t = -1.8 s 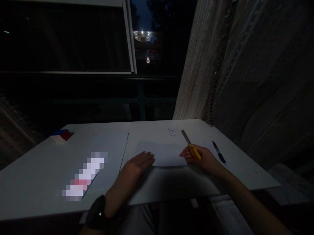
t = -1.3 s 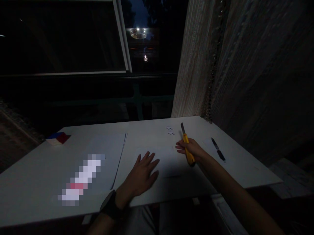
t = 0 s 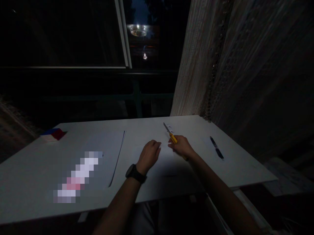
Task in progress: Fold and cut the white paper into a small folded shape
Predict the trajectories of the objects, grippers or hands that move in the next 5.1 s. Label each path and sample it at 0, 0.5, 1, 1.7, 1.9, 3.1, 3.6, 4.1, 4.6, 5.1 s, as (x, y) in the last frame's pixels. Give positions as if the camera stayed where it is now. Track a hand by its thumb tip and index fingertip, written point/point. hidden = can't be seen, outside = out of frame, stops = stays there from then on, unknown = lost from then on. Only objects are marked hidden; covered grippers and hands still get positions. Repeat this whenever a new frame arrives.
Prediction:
yellow utility knife: (173, 137) (178, 139) (183, 157) (180, 157) (180, 163) (181, 167) (182, 166) (184, 169) (187, 169) (188, 172)
left hand: (160, 148)/(162, 144) (161, 149)/(164, 146) (157, 148)/(160, 145) (170, 157)/(171, 148) (170, 155)/(170, 147) (168, 162)/(168, 150) unknown
right hand: (169, 146)/(169, 143) (174, 141)/(177, 141) (183, 159)/(178, 154) (180, 160)/(175, 155) (181, 166)/(175, 160) (180, 169)/(176, 164) (179, 169)/(175, 165) (183, 171)/(178, 166) (185, 171)/(180, 168) (185, 174)/(181, 169)

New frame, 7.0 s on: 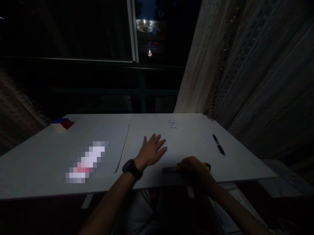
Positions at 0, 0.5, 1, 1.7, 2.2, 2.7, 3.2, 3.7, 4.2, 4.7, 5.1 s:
yellow utility knife: (184, 168) (187, 140) (183, 141) (179, 144) (170, 132) (171, 132) (176, 149) (181, 148) (185, 148) (183, 147) (173, 162)
white paper sheet: (159, 154) (157, 152) (158, 150) (158, 148) stops
left hand: (166, 150)/(165, 141) (154, 156)/(154, 144) unknown
right hand: (182, 169)/(178, 165) (181, 141)/(182, 146) (175, 129)/(175, 132) (167, 133)/(167, 137) (165, 136)/(165, 134) (163, 135)/(165, 137) (163, 142)/(164, 140) (165, 149)/(161, 146) (167, 149)/(164, 149) (170, 156)/(168, 157) (172, 162)/(169, 163)

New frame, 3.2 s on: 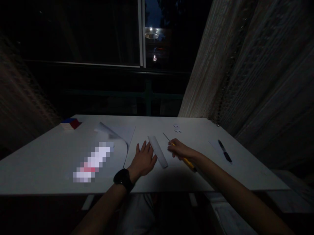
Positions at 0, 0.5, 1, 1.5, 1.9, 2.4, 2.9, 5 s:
yellow utility knife: (181, 153) (185, 154) (190, 154) (187, 152) (177, 167) (176, 168) (176, 169) (173, 171)
right hand: (168, 146)/(169, 144) (169, 153)/(165, 150) (171, 154)/(168, 153) (175, 161)/(172, 162) (176, 167)/(173, 167) (177, 170)/(171, 167) (182, 174)/(174, 169) (177, 174)/(175, 171)

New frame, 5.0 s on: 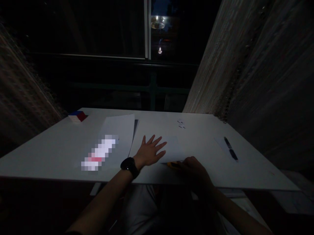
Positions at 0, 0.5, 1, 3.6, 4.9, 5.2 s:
yellow utility knife: (177, 165) (177, 165) hidden (168, 167) (179, 158) (221, 139)
white paper sheet: hidden (165, 150) (163, 149) hidden (159, 147) (160, 147)

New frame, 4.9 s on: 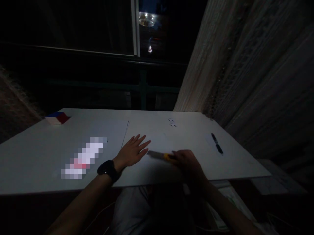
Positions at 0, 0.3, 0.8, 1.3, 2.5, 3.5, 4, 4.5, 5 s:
yellow utility knife: (170, 157) (209, 136) (207, 137) (213, 147) stops
white paper sheet: (150, 148) (153, 146) (153, 148) (159, 149) (160, 146) (151, 154) (151, 145) (153, 141) (159, 148)
white paper sheet: hidden hidden hidden hidden hidden (147, 132) (160, 136) (178, 130) (141, 115)
left hand: (147, 152)/(151, 141) (148, 151)/(151, 141) (152, 156)/(153, 143) (158, 166)/(157, 148) (158, 162)/(156, 149) (148, 153)/(151, 144) (147, 157)/(153, 146) (145, 157)/(152, 148) (154, 160)/(156, 152)
right hand: (181, 158)/(178, 149) (209, 139)/(213, 140) (203, 139)/(206, 138) (168, 136)/(168, 133) (168, 135)/(169, 135) (149, 147)/(148, 144) (165, 137)/(164, 129) (186, 117)/(185, 117) (161, 116)/(162, 116)

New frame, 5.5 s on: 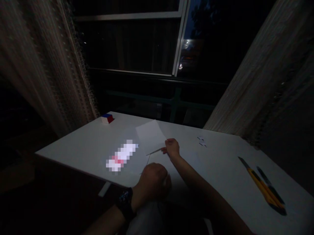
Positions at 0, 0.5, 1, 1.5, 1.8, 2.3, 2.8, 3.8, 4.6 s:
white paper sheet: (188, 160) (188, 160) (188, 160) (188, 160) (191, 167) (197, 141) (193, 147) (214, 158) (217, 156)
white paper sheet: (151, 136) (147, 141) (144, 143) (145, 138) stops
left hand: (166, 174)/(166, 174) (133, 153)/(125, 147) (133, 148)/(125, 146) (148, 152)/(141, 148) (168, 152)/(162, 149) (173, 137)/(168, 135) unknown
right hand: (164, 141)/(166, 140) (160, 144)/(158, 141) (155, 146)/(154, 142) (169, 157)/(167, 144) (182, 161)/(179, 149) (196, 142)/(196, 142) (189, 146)/(189, 144) (198, 156)/(193, 154) (205, 156)/(196, 146)

